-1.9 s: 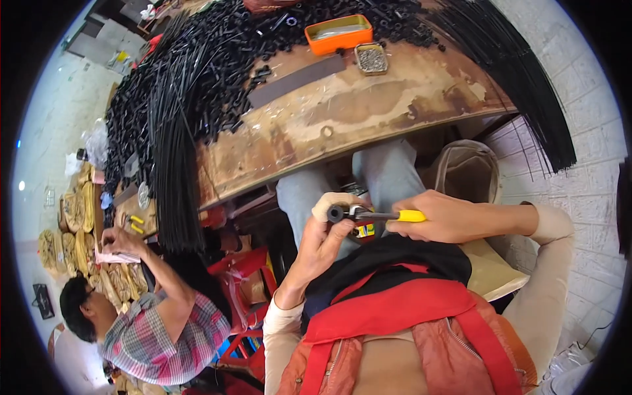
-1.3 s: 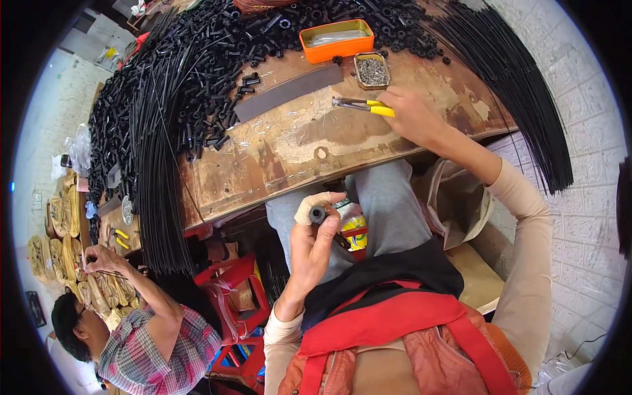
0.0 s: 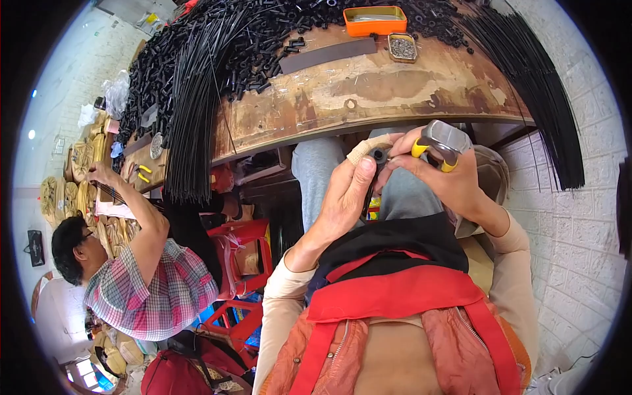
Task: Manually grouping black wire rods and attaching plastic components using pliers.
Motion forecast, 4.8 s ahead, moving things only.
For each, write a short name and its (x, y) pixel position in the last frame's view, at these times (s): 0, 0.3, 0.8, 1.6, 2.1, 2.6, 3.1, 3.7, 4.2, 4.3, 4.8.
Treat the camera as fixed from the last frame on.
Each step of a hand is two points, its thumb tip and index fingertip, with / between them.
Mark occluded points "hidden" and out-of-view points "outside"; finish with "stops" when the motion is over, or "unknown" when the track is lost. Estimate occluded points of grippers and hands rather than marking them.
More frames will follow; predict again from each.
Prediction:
yellow-handled pliers: (440, 146) (431, 157) (393, 109) (425, 182) (432, 218) (503, 76) (468, 79) (479, 84) stops
black rod assembly with plastic hub: (378, 157) (375, 151) (353, 138) (371, 158) (377, 197) hidden hidden hidden hidden hidden hidden
left hand: (368, 154)/(393, 137) (368, 151)/(390, 133) (339, 132)/(365, 112) (362, 157)/(384, 163) (377, 204)/(394, 189) (124, 239)/(138, 240) (279, 229)/(269, 216) (329, 199)/(332, 176) unknown
right hand: (401, 162)/(399, 143) (400, 157)/(400, 147) (392, 144)/(400, 134) (428, 197)/(433, 203) (438, 229)/(434, 208) (482, 70)/(484, 62) (478, 82)/(478, 76) (509, 87)/(513, 89) (524, 71)/(527, 76) (524, 72)/(525, 78) (524, 61)/(525, 70)

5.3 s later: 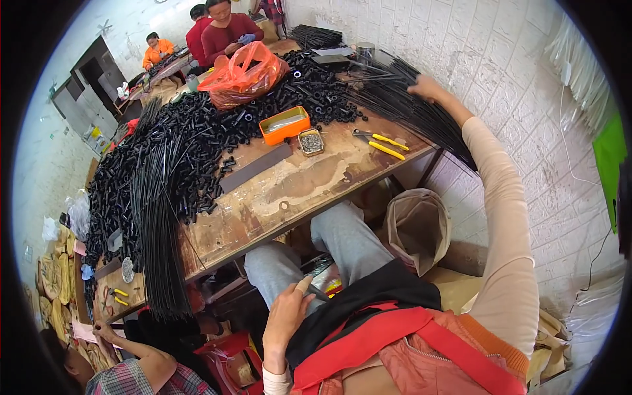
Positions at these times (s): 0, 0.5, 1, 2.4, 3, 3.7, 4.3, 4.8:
small bundle of black wire rods: (415, 85) (380, 67) (257, 167) (288, 199) (270, 175) (262, 202) (269, 206) (266, 197)
left hand: (313, 296)/(310, 279) (333, 240)/(339, 222) (276, 199)/(294, 199) (308, 220)/(314, 198) (281, 183)/(289, 174) (248, 203)/(277, 190) (227, 190)/(232, 181) (264, 210)/(261, 195)
right hand: (411, 92)/(421, 96) (370, 48)/(372, 59) (314, 99)/(299, 120) (396, 123)/(398, 122) (289, 146)/(288, 149) (231, 167)/(216, 169) (277, 230)/(269, 227) (289, 221)/(277, 213)

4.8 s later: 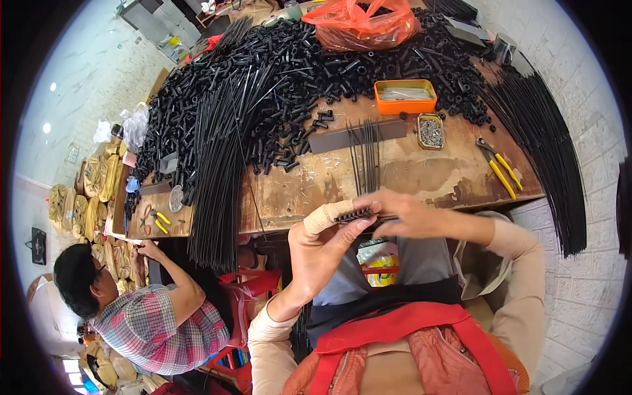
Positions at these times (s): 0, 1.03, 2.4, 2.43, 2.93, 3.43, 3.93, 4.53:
small bundle of black wire rods: (363, 193) (359, 199) (358, 203) (357, 204) (362, 204) (363, 192) stops
thin silver wire pin: hidden (381, 180) (383, 194) (384, 194) (378, 201) (352, 188) (364, 250) (368, 267)
left hand: (361, 224)/(363, 203) (362, 198)/(364, 179) (360, 206)/(365, 187) (360, 206)/(364, 187) (370, 209)/(374, 189) (369, 235)/(366, 192) (373, 220)/(382, 188) (359, 215)/(385, 184)
right hand: (376, 221)/(366, 207) (426, 193)/(394, 176) (435, 205)/(413, 189) (434, 204)/(412, 187) (417, 208)/(390, 194) (417, 136)/(402, 118) (404, 96)/(402, 93) (405, 92)/(403, 88)

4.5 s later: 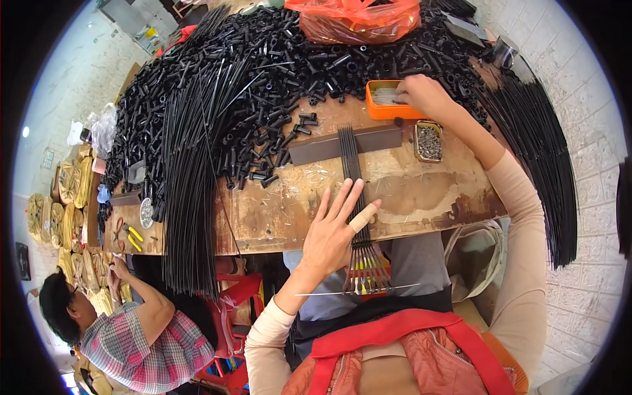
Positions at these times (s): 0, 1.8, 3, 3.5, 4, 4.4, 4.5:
small bundle of black wire rods: (357, 207) (357, 205) (357, 210) (359, 244) stops
thin silver wire pin: (358, 289) (376, 276) (373, 289) (342, 357) (347, 361) stops
thin silver wire pin: hidden hidden (353, 127) (351, 129) (348, 132) (342, 138) (341, 138)
right hand: (401, 92)/(399, 88) (383, 122)/(377, 121) (372, 126)/(367, 122) (407, 95)/(404, 90) (374, 126)/(366, 122) (375, 134)/(359, 129) (374, 134)/(359, 129)

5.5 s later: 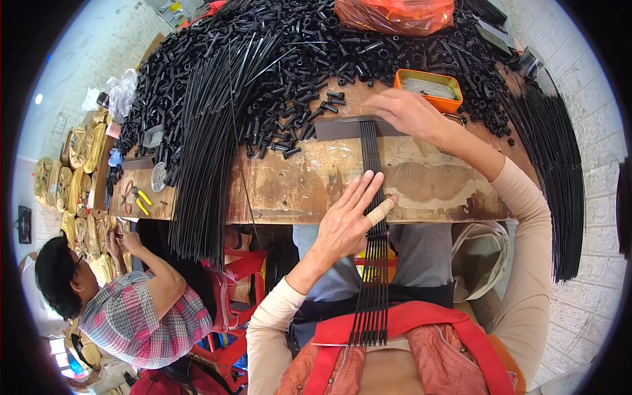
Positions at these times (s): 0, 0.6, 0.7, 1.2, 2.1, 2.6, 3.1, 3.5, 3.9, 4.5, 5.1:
small bundle of black wire rods: (375, 232) (408, 184) (409, 151) (417, 183) (423, 213) (401, 232) (394, 227) (400, 220) (398, 226) (389, 242) (391, 331)
thin silver wire pin: (348, 346) hidden hidden hidden hidden hidden hidden hidden hidden hidden (375, 265)
thin silver wire pin: (357, 120) hidden hidden hidden hidden hidden hidden hidden hidden hidden (375, 259)
flanged black plastic sleeve: hidden hidden hidden hidden hidden hidden hidden hidden (328, 86) (480, 322) (314, 251)
left hand: (359, 225)/(396, 196) (373, 141)/(381, 140) (376, 142)/(395, 153) (390, 234)/(382, 231) (403, 264)/(408, 254) (359, 253)/(362, 245) (364, 54)/(363, 40) (325, 75)/(321, 63) (334, 89)/(320, 84) (484, 324)/(504, 312) (332, 243)/(335, 232)
right hand: (385, 115)/(375, 104) (390, 243)/(381, 244) (443, 195)/(424, 204) (527, 309)/(581, 271) (429, 218)/(412, 228) (398, 230)/(392, 222) (386, 234)/(385, 230) (391, 226)/(389, 223) (390, 228)/(387, 225) (398, 258)/(386, 253) (377, 290)/(374, 287)

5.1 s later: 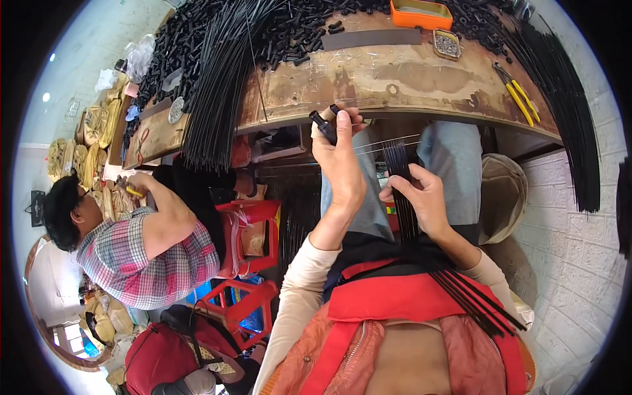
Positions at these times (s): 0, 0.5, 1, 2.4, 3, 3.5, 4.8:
thin silver wire pin: (388, 148) (399, 143) (402, 147) (399, 145) (399, 143) (401, 142) (392, 144)
thin silver wire pin: (387, 141) (400, 137) (402, 140) (400, 137) (400, 136) (401, 135) (390, 136)
flanged black plastic sleeve: (323, 126) (337, 134) (347, 141) (342, 138) (343, 140) (345, 142) (344, 149)
small black plastic cap: (337, 111) (354, 127) (366, 132) (365, 130) (368, 130) (373, 133) (373, 135)
left hand: (340, 114)/(343, 107) (349, 131)/(356, 123) (363, 140)/(369, 133) (364, 138)/(360, 121) (363, 136)/(365, 121) (367, 139)/(365, 120) (372, 149)/(370, 130)
right hand: (393, 177)/(389, 177) (397, 174)/(393, 176) (396, 177)/(393, 174) (393, 176)/(389, 171) (394, 173)/(390, 170) (394, 171)/(390, 170) (394, 167)/(388, 163)

